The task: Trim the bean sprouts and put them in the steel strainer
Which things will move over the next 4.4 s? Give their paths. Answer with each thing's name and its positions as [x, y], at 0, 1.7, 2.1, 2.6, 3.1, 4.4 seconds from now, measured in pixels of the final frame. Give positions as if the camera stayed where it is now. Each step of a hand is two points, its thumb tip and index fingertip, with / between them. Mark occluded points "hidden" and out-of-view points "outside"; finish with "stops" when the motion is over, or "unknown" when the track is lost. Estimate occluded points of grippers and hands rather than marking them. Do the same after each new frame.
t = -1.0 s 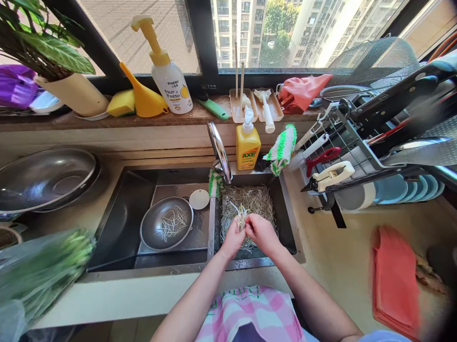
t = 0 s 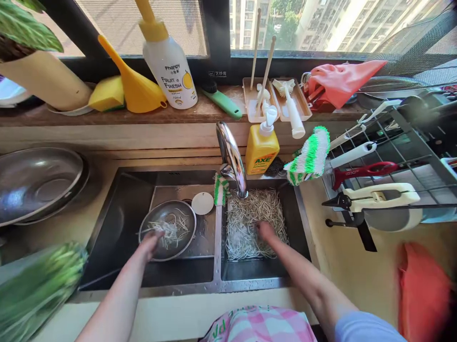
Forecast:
handful of bean sprouts: hidden [252, 226] [256, 235] [243, 232] [253, 240] [254, 246]
right hand: [257, 227]/[256, 227] [253, 228]/[253, 226] [258, 240]/[256, 241] [275, 239]/[270, 233] [283, 235]/[277, 233] [284, 232]/[284, 229]

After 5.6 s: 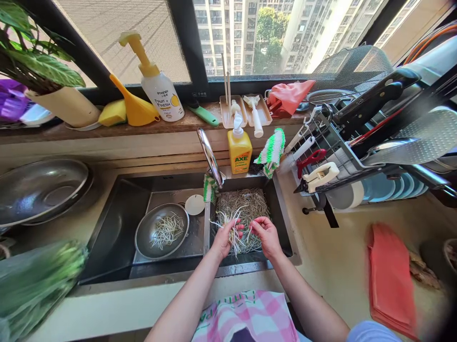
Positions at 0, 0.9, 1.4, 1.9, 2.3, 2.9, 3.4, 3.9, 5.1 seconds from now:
left hand: [236, 220]/[240, 220] [246, 224]/[245, 226] [247, 227]/[247, 231] [244, 226]/[248, 231] [246, 226]/[247, 234] [247, 227]/[249, 235] [236, 219]/[243, 221] [229, 215]/[233, 212] [231, 219]/[236, 226]
right hand: [252, 222]/[255, 222] [247, 224]/[248, 225] [249, 215]/[245, 214] [247, 216]/[245, 218] [245, 225]/[243, 226] [247, 220]/[244, 222] [254, 208]/[254, 207] [253, 223]/[253, 224] [251, 214]/[252, 212]

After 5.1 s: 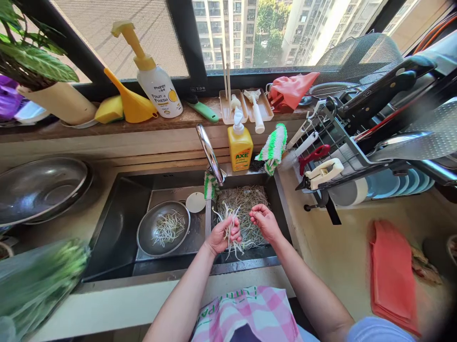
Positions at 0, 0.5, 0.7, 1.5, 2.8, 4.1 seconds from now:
handful of bean sprouts: [231, 228] [226, 233] [226, 234] [229, 237] [233, 248] [236, 241]
left hand: [232, 217]/[237, 224] [225, 216]/[225, 233] [226, 218]/[225, 236] [235, 223]/[234, 240] [245, 240]/[247, 250] [245, 229]/[247, 238]
right hand: [252, 212]/[254, 210] [246, 217]/[245, 216] [244, 221]/[243, 216] [242, 228]/[240, 226] [250, 231]/[247, 233] [252, 232]/[249, 233]

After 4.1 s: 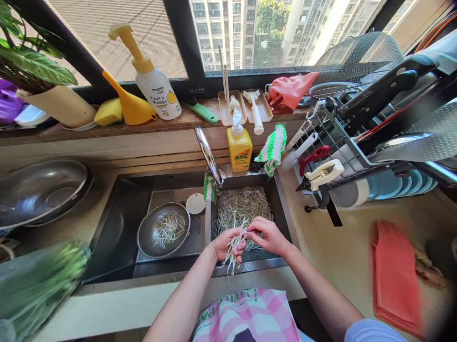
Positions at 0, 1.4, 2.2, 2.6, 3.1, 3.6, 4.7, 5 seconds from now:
handful of bean sprouts: [235, 243] [226, 221] [221, 214] [223, 217] [224, 220] [218, 220] [230, 224] [226, 220]
left hand: [244, 231]/[247, 240] [215, 205]/[221, 206] [220, 208]/[224, 206] [210, 204]/[217, 204] [210, 205]/[217, 205] [204, 206]/[211, 206] [237, 222]/[235, 215] [235, 221]/[233, 216]
right hand: [251, 234]/[248, 235] [246, 229]/[247, 231] [238, 235]/[237, 237] [243, 230]/[243, 231] [235, 237]/[235, 236] [242, 238]/[240, 236] [247, 225]/[247, 227] [249, 229]/[249, 229]

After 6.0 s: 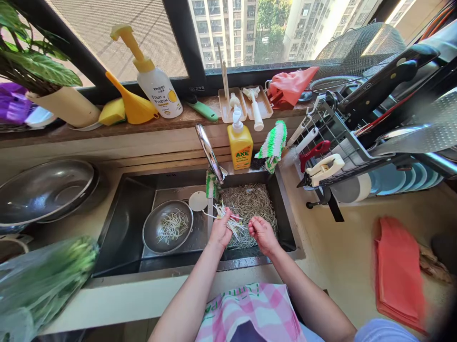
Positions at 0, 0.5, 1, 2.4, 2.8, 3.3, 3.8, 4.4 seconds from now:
handful of bean sprouts: [228, 219] [218, 224] [224, 225] [233, 223] [226, 222] [227, 234] [235, 236] [228, 234]
left hand: [231, 211]/[229, 210] [213, 208]/[213, 208] [222, 215]/[223, 216] [234, 208]/[234, 209] [220, 206]/[222, 206] [219, 216]/[222, 217] [227, 218]/[229, 219] [223, 218]/[225, 219]
right hand: [251, 218]/[251, 223] [246, 231]/[245, 228] [251, 217]/[250, 219] [245, 218]/[246, 220] [256, 229]/[258, 226] [254, 232]/[253, 232] [250, 238]/[251, 238] [239, 238]/[241, 238]

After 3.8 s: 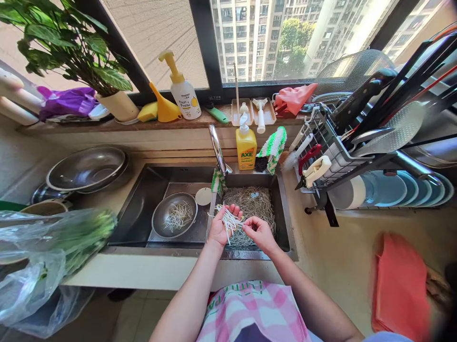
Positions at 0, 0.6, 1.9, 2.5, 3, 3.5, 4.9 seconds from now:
handful of bean sprouts: [231, 222] [224, 220] [165, 216] hidden hidden hidden hidden
left hand: [226, 207]/[227, 207] [223, 206]/[224, 207] [169, 208]/[170, 209] [200, 218]/[201, 214] [223, 229]/[225, 225] [233, 225]/[233, 222] [242, 212]/[241, 213]
right hand: [243, 226]/[245, 227] [234, 224]/[236, 225] [263, 213]/[261, 211] [250, 214]/[256, 211] unknown

